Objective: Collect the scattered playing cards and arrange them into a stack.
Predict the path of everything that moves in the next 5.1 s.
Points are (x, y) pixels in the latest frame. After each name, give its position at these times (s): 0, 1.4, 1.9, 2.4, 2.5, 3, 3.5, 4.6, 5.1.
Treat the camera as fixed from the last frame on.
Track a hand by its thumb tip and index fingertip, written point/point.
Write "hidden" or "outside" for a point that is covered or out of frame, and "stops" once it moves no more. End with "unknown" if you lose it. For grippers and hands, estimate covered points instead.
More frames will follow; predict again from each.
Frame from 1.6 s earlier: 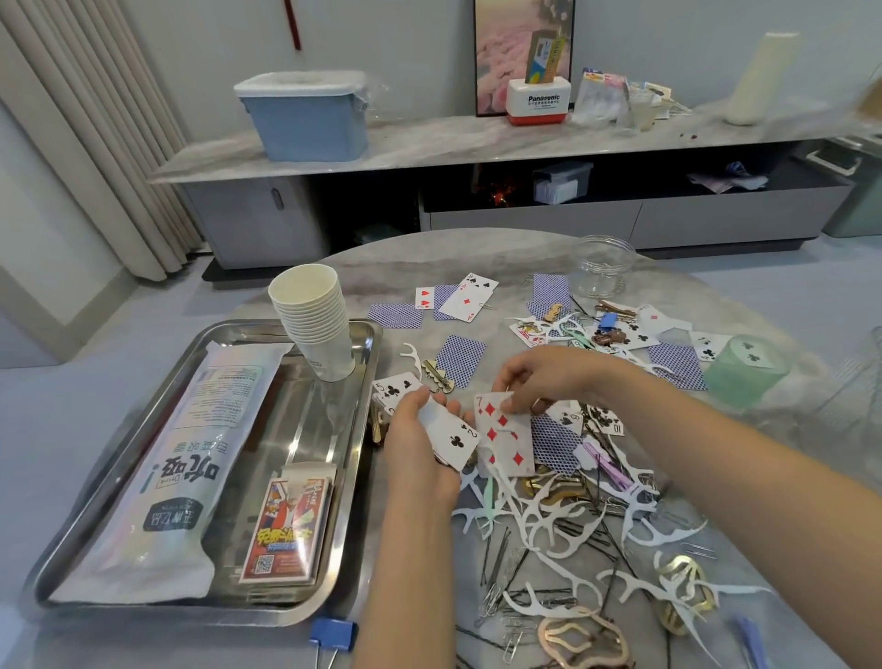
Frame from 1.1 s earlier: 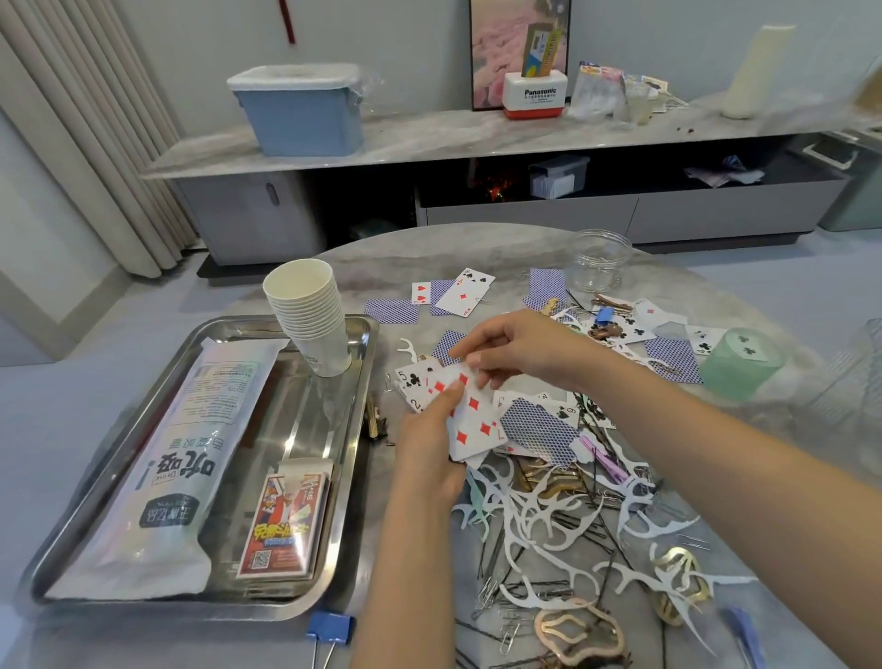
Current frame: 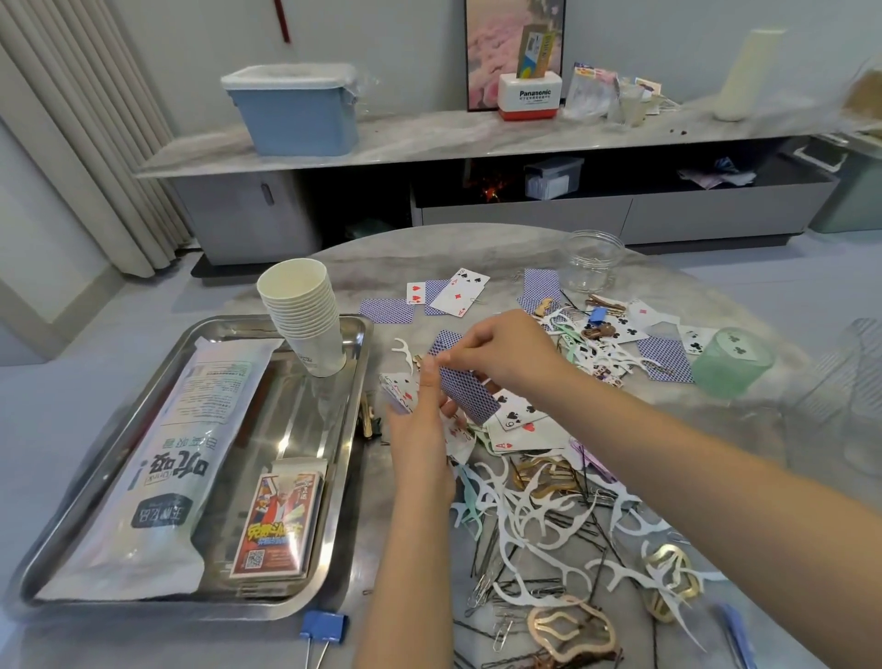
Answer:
stack of playing cards: (409, 400) (437, 420) (437, 419) (437, 419) (440, 421) (441, 422) (447, 422) (430, 407) (436, 418)
blue-backed diamonds card: (469, 393) (444, 423) (443, 422) (443, 421) (446, 423) (447, 424) (453, 424) hidden hidden
nine of spades with bunched cards: (520, 418) (518, 434) (507, 367) (501, 382) (500, 370) (513, 354) (523, 345) (420, 391) (436, 399)
blue-backed joker card: (445, 345) (445, 345) (445, 345) (445, 345) (445, 345) (445, 345) (445, 345) (447, 352) (494, 387)
left hand: (433, 352)/(426, 367) (429, 385)/(447, 383) (428, 385)/(446, 382) (427, 385)/(445, 383) (429, 385)/(445, 383) (432, 385)/(451, 384) (437, 387)/(459, 385) (416, 369)/(415, 352) (423, 373)/(417, 364)
right hand: (432, 350)/(442, 357) (514, 460)/(524, 398) (502, 370)/(513, 365) (517, 375)/(535, 376) (519, 362)/(534, 369) (525, 345)/(531, 357) (522, 328)/(544, 339) (466, 362)/(430, 338) (485, 406)/(493, 355)

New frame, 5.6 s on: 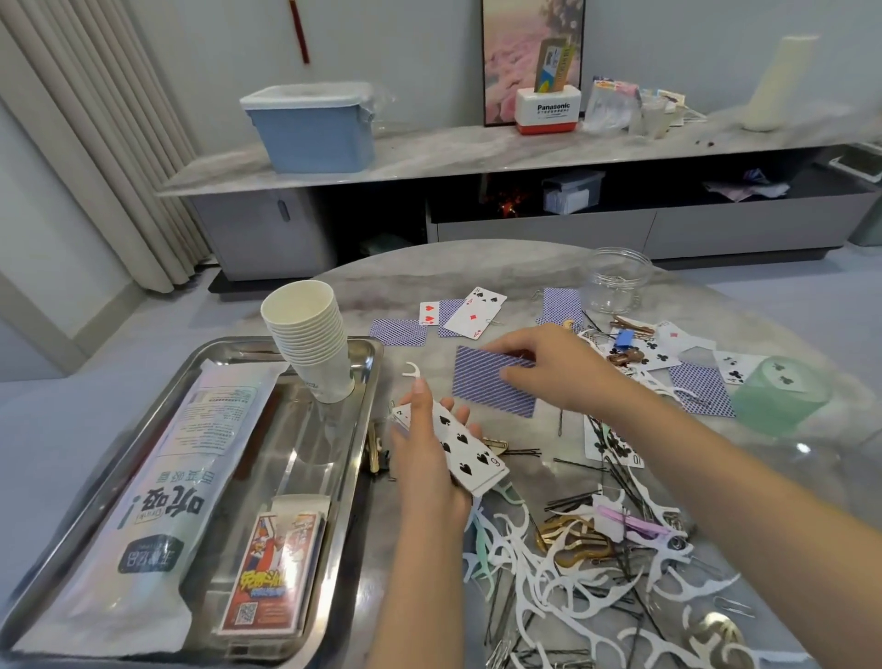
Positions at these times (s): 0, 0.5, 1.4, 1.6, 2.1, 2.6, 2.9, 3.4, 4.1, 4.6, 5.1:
stack of playing cards: (459, 448) (416, 395) (411, 413) (419, 420) (422, 435) (425, 438) (425, 435) (438, 403) (434, 384) (436, 454) (429, 460)
blue-backed joker card: (493, 381) (417, 387) (410, 408) (418, 416) (421, 431) (424, 434) (424, 431) hidden hidden hidden hidden
blue-backed face card: (398, 332) (398, 332) (461, 377) (465, 380) (472, 393) (469, 397) (474, 397) (444, 401) (435, 381) (438, 451) (431, 457)
ace of diamonds paired with a spade card: (474, 313) (474, 313) (474, 313) (474, 313) (474, 313) (474, 313) (474, 313) (474, 313) (465, 305) (516, 409) (538, 444)
blue-backed hearts card: (449, 317) (449, 317) (449, 317) (449, 317) (449, 317) (449, 317) (449, 317) (449, 317) (431, 323) (471, 437) (528, 491)
left hand: (424, 378)/(447, 390) (404, 350)/(381, 343) (410, 389)/(402, 358) (416, 401)/(410, 367) (414, 408)/(404, 376) (416, 407)/(409, 373) (417, 402)/(408, 372) (435, 348)/(416, 356) (420, 356)/(406, 331) (425, 424)/(412, 390) (412, 429)/(398, 394)
right hand: (503, 366)/(478, 345) (423, 376)/(399, 383) (465, 396)/(482, 385) (467, 405)/(491, 363) (466, 418)/(504, 388) (481, 415)/(504, 377) (470, 412)/(495, 396) (441, 391)/(440, 413) (440, 330)/(436, 306) (491, 452)/(478, 408) (522, 465)/(538, 393)

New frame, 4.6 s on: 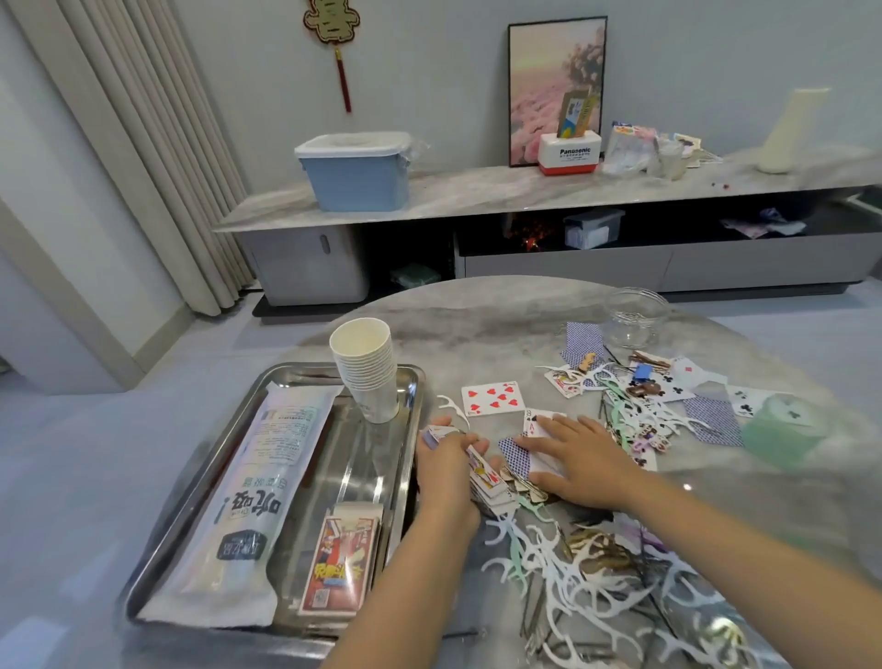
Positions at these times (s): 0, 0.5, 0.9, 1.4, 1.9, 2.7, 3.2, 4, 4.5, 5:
stack of playing cards: (478, 472) (473, 476) (515, 466) (506, 470) (537, 492) (495, 473) (476, 464) (481, 467) (499, 467) (568, 461)
blue-backed face card: (480, 469) (475, 473) (516, 462) (507, 466) hidden hidden hidden hidden hidden hidden
ace of diamonds paired with a spade card: (546, 435) (565, 467) (570, 443) (581, 401) (530, 439) (495, 469) hidden hidden hidden hidden
blue-backed hearts card: (515, 457) (567, 499) (567, 499) (567, 499) (567, 499) (557, 451) (494, 469) (491, 469) (511, 472) hidden
eight of hearts card: (492, 399) (492, 399) (492, 399) (492, 399) (492, 399) (492, 399) (492, 399) (515, 425) (528, 426) (583, 462)
left hand: (469, 445)/(457, 415) (459, 449)/(447, 419) (503, 439)/(491, 409) (499, 436)/(481, 411) (536, 425)/(531, 411) (480, 418)/(463, 408) (462, 397)/(457, 412) (472, 431)/(455, 410) (480, 418)/(471, 409) (561, 433)/(548, 406)
right hand: (524, 472)/(511, 433) (551, 485)/(565, 420) (566, 423)/(575, 406) (586, 383)/(590, 373) (521, 413)/(521, 407) (532, 433)/(549, 443) (487, 428)/(465, 440) (519, 436)/(529, 397) (534, 422)/(545, 408) (608, 490)/(586, 420)

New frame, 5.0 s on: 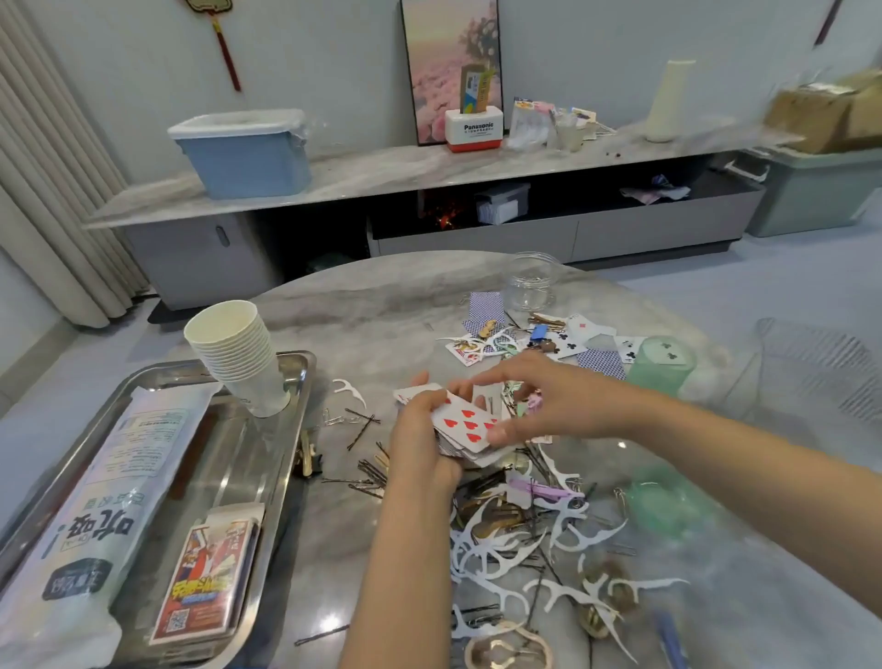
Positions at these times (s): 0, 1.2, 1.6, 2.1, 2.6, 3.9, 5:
stack of playing cards: (458, 425) (488, 434) (486, 436) (478, 441) (482, 442) (427, 411) (384, 453)
eight of hearts card: (464, 422) (492, 431) (489, 433) (480, 438) (484, 439) hidden hidden
ten of clubs card: (531, 423) (531, 423) (545, 435) (551, 440) (575, 448) (433, 413) (391, 454)
blue-backed face card: (487, 308) (487, 308) (487, 308) (487, 308) (487, 308) (475, 307) (442, 440)
left hand: (448, 397)/(435, 371) (494, 396)/(490, 398) (492, 390)/(502, 394) (479, 404)/(496, 393) (483, 405)/(498, 394) (424, 387)/(419, 365) (381, 426)/(372, 405)
right hand: (482, 445)/(465, 379) (560, 435)/(531, 412) (541, 437)/(516, 410) (558, 461)/(527, 417) (579, 471)/(579, 422) (443, 347)/(457, 316) (421, 467)/(463, 406)

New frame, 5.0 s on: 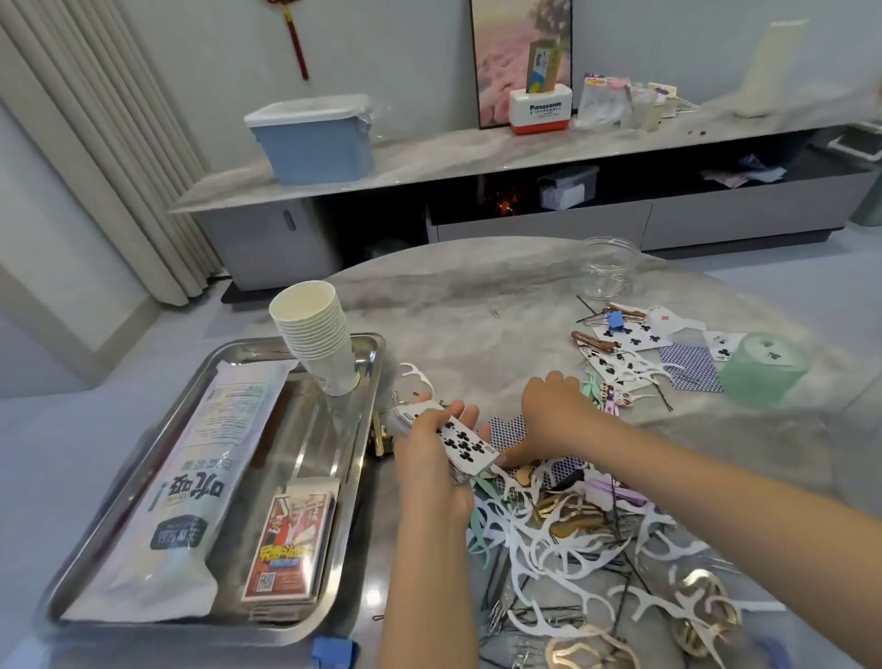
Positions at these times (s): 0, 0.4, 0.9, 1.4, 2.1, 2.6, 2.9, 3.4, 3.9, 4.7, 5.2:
stack of playing cards: (456, 440) (468, 461) (475, 456) (479, 457) (480, 449) (473, 448) (476, 451) (478, 452) (483, 451) (467, 441) (500, 414)
ten of clubs card: (462, 441) (474, 462) (481, 458) (484, 459) (486, 450) hidden hidden hidden hidden hidden hidden
blue-backed face card: (510, 432) (521, 438) (528, 437) (541, 445) (484, 392) (477, 448) (480, 451) (482, 452) (487, 451) hidden hidden
blue-backed clubs card: hidden hidden hidden hidden (555, 451) (556, 450) (564, 456) (564, 454) (515, 402) (472, 441) hidden
red diamonds face card: hidden hidden hidden (525, 459) (525, 459) (525, 459) (525, 459) (525, 459) (525, 459) (550, 457) (533, 396)
left hand: (454, 413)/(444, 391) (470, 433)/(462, 410) (473, 429)/(458, 403) (476, 429)/(462, 404) (451, 388)/(482, 394) (464, 426)/(448, 401) (468, 428)/(451, 403) (472, 427)/(454, 402) (455, 388)/(482, 406) (462, 418)/(442, 393) (499, 367)/(499, 378)
right hand: (490, 458)/(532, 398) (512, 458)/(546, 406) (534, 469)/(517, 402) (539, 483)/(542, 415) (512, 394)/(496, 385) (556, 469)/(539, 407) (561, 479)/(560, 427) (560, 475)/(572, 422) (535, 383)/(517, 371) (559, 483)/(565, 441) (542, 398)/(526, 385)

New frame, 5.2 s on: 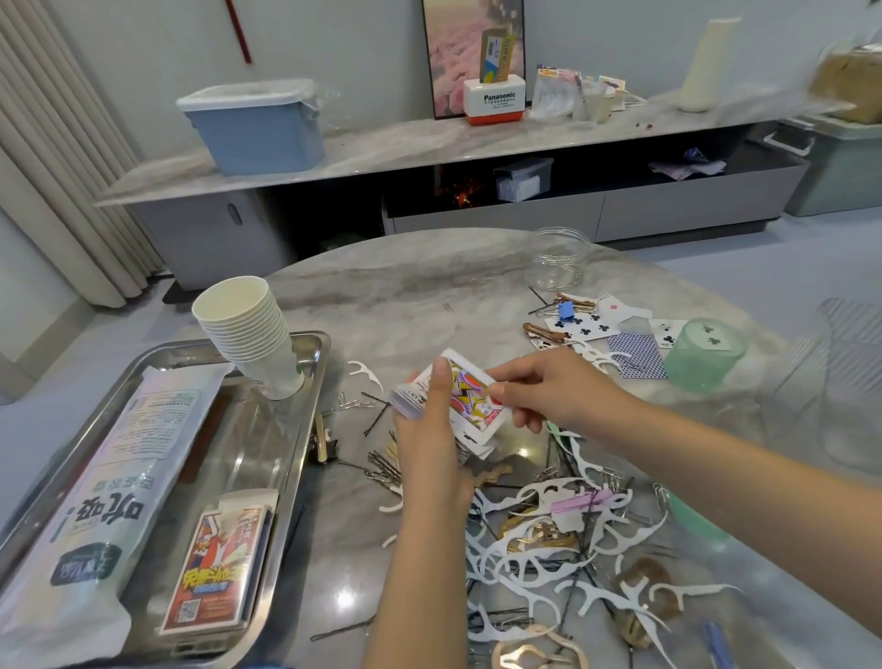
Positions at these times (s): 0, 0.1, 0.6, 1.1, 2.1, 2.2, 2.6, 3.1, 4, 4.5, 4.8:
stack of playing cards: (448, 411) (463, 400) (490, 379) (497, 383) (484, 385) (483, 385) (480, 386) (475, 388) (480, 391) (475, 387) (465, 383)
red diamonds face card: (466, 393) (476, 391) (513, 366) (520, 368) (500, 371) (498, 372) (496, 373) hidden hidden hidden hidden
eight of spades card: (561, 353) (560, 352) (556, 348) (549, 349) (533, 381) (532, 383) (532, 336) (482, 387) (487, 389) (482, 385) (472, 381)
blue-backed playing card: (637, 356) (637, 356) (637, 356) (637, 356) (637, 356) (637, 356) (637, 356) (637, 356) (590, 383) (565, 378) (546, 374)
six of clubs card: (583, 326) (583, 326) (583, 326) (583, 326) (583, 326) (583, 326) (583, 326) (583, 326) (583, 326) (528, 338) (482, 349)
four of clubs card: (668, 334) (668, 334) (668, 334) (668, 334) (668, 334) (668, 334) (668, 334) (668, 334) (675, 325) (610, 365) (594, 365)
small blue binder clip: (565, 310) (565, 310) (565, 310) (565, 310) (565, 310) (565, 310) (565, 310) (565, 310) (565, 310) (500, 318) (487, 317)
left hand: (444, 362)/(447, 373) (457, 370)/(443, 358) (484, 358)/(466, 339) (491, 360)/(473, 337) (480, 361)/(463, 336) (476, 361)/(460, 336) (472, 358)/(457, 338) (464, 366)/(445, 345) (470, 365)/(455, 342) (465, 359)/(451, 336) (453, 354)/(437, 329)
right hand: (489, 392)/(473, 379) (498, 391)/(477, 379) (561, 373)/(540, 369) (548, 377)/(520, 378) (523, 406)/(559, 384) (522, 413)/(556, 391) (538, 331)/(544, 347) (545, 352)/(529, 346) (594, 331)/(623, 323) (535, 381)/(538, 401) (497, 413)/(479, 404)

